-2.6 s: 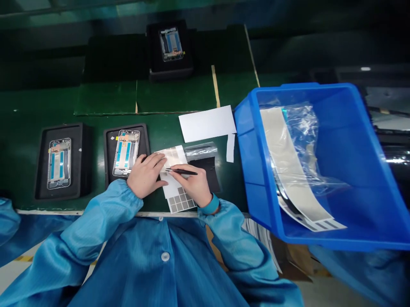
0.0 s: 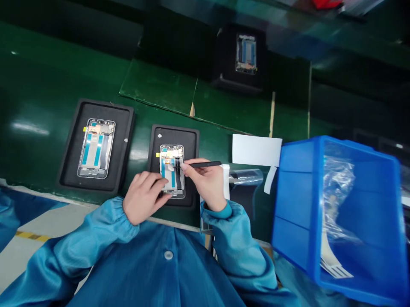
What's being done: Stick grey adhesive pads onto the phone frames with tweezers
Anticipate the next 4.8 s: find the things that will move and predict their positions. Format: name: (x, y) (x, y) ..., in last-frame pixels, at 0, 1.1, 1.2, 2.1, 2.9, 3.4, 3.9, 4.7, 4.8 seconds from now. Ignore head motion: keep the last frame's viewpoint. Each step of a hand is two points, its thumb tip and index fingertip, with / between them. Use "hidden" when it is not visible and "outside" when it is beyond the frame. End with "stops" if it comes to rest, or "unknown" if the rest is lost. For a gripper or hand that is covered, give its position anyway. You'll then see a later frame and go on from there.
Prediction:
black tweezers: (201, 165) (193, 159) (194, 160) (193, 160) (192, 161) (204, 167) (207, 179) (282, 235) (288, 236)
left hand: (169, 191)/(167, 182) (163, 175)/(159, 160) (163, 174)/(159, 160) (163, 174)/(158, 161) (166, 176)/(166, 160) (167, 176)/(171, 162) (166, 183)/(168, 165) (240, 193)/(245, 179) (240, 189)/(248, 180)
right hand: (182, 164)/(184, 164) (176, 160)/(178, 159) (177, 160)/(178, 159) (177, 160)/(178, 160) (176, 160)/(178, 159) (185, 165)/(188, 163) (190, 177)/(192, 174) (262, 222)/(264, 220) (269, 223)/(271, 220)

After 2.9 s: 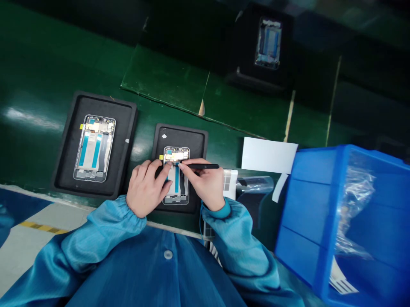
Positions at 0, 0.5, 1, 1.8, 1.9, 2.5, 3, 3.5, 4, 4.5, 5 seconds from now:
black tweezers: (199, 166) (212, 175) (215, 188) (291, 250) (298, 252) (318, 235) (308, 229) (306, 228) (313, 230) (229, 171) (199, 156)
black adhesive strip sheet on clear film: (251, 198) (251, 198) (251, 198) (251, 198) (250, 202) (258, 206) (251, 203) (249, 202) (246, 197) (250, 193) (250, 193)
left hand: (169, 180)/(170, 163) (171, 181)/(175, 165) (168, 188)/(171, 169) (249, 202)/(256, 189) (248, 197)/(258, 188) (272, 203)/(264, 195) (265, 199)/(261, 194) (261, 197)/(258, 193) (255, 192)/(253, 188) (166, 174)/(167, 161) (165, 172)/(167, 158)
right hand: (181, 164)/(182, 163) (191, 171)/(194, 169) (196, 184)/(198, 181) (271, 235)/(272, 232) (278, 236)/(280, 233) (294, 221)/(303, 219) (289, 216)/(294, 213) (282, 214)/(289, 211) (287, 213)/(289, 210) (210, 171)/(208, 170) (182, 156)/(183, 157)

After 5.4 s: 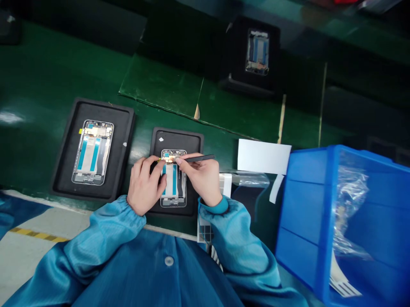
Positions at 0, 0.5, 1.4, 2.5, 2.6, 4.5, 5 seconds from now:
black tweezers: (195, 159) (195, 159) (224, 179) (218, 215) (211, 209) (278, 92) (319, 142)
black tray with phone frame: (175, 173) (175, 173) (175, 173) (96, 157) (96, 155) (69, 143) (69, 143)
black tray with phone frame: (255, 55) (255, 55) (255, 55) (255, 55) (255, 55) (263, 46) (196, 133)
left hand: (163, 175)/(164, 161) (163, 175)/(164, 162) (164, 177)/(170, 162) (59, 159)/(58, 149) (61, 161)/(58, 152) (231, 61)/(221, 66) (189, 80)/(193, 81)
right hand: (177, 159)/(178, 160) (177, 159)/(179, 160) (204, 172)/(206, 170) (205, 218)/(198, 205) (198, 215)/(190, 201) (283, 82)/(262, 92) (318, 130)/(297, 129)

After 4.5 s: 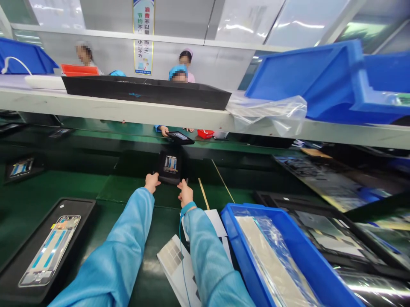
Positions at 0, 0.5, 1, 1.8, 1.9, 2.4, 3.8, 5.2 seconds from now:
black tweezers: (186, 183) (206, 207) (228, 287) outside outside (198, 295) outside (140, 261)
black tray with phone frame: (170, 166) (147, 215) (122, 290) (123, 280) stops
white sheet of grey adhesive pads: (179, 273) (179, 273) (179, 273) (171, 274) (169, 272) (171, 274) (171, 264) (171, 264)
small grey adhesive pad: hidden hidden hidden hidden hidden hidden (172, 306) (119, 268)
left hand: (160, 172)/(158, 173) (135, 186)/(139, 184) (151, 231)/(156, 225) (172, 250)/(178, 240) (175, 270)/(180, 259) (172, 281)/(185, 272) (173, 285)/(175, 279) outside/(111, 288)
right hand: (184, 179)/(180, 184) (200, 201)/(195, 202) (214, 267)/(207, 269) (231, 298)/(220, 285) (229, 304)/(217, 302) (186, 296)/(186, 292) outside/(191, 303) (122, 266)/(128, 264)

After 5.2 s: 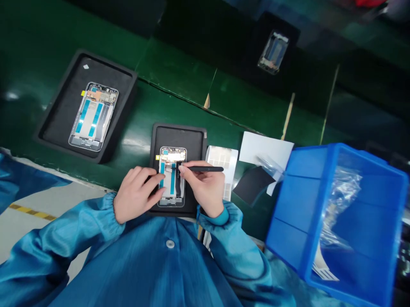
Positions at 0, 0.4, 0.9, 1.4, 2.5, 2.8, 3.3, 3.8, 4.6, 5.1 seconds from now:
black tweezers: (202, 169) (199, 168) (199, 168) (199, 169) (207, 178) (208, 178) (245, 199) (305, 225) (318, 211) (322, 212)
black adhesive strip sheet on clear film: (258, 181) (258, 181) (258, 181) (258, 181) (258, 181) (258, 181) (258, 181) (256, 182) (265, 189) (260, 186)
left hand: (162, 188)/(164, 177) (159, 178)/(161, 168) (159, 179)/(161, 168) (158, 178)/(161, 168) (163, 179)/(171, 165) (162, 185)/(168, 169) (174, 180)/(177, 167) (261, 168)/(273, 161) (289, 184)/(265, 175) (279, 180)/(262, 173)
right hand: (180, 167)/(184, 166) (178, 166)/(181, 164) (178, 166)/(181, 165) (178, 166)/(181, 165) (189, 173)/(192, 170) (190, 174)/(193, 170) (225, 189)/(230, 185) (290, 209)/(291, 207) (303, 198)/(307, 194) (306, 196)/(308, 195)

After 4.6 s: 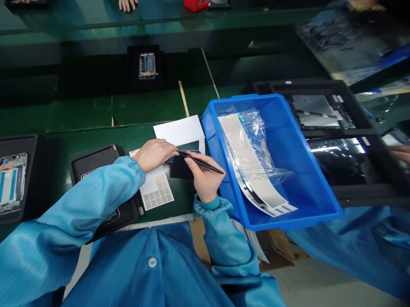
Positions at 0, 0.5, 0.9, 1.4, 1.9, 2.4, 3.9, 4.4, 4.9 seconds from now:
black tweezers: (201, 163) (202, 162) (153, 164) (107, 169) (106, 170) (108, 170) (132, 192) (162, 170) (173, 175)
black tray with phone frame: (101, 183) (101, 183) (101, 183) (101, 183) (101, 183) (101, 183) hidden outside outside
left hand: (180, 153)/(174, 154) (178, 153)/(173, 153) (116, 149)/(116, 136) (88, 193)/(86, 181) (91, 194)/(88, 181) (91, 194)/(88, 182) unknown
right hand: (187, 158)/(190, 154) (186, 156)/(190, 154) (137, 166)/(143, 164) (90, 176)/(99, 175) (91, 176)/(99, 175) (94, 177)/(100, 175) (118, 196)/(122, 190) (149, 171)/(152, 168) (163, 177)/(163, 174)

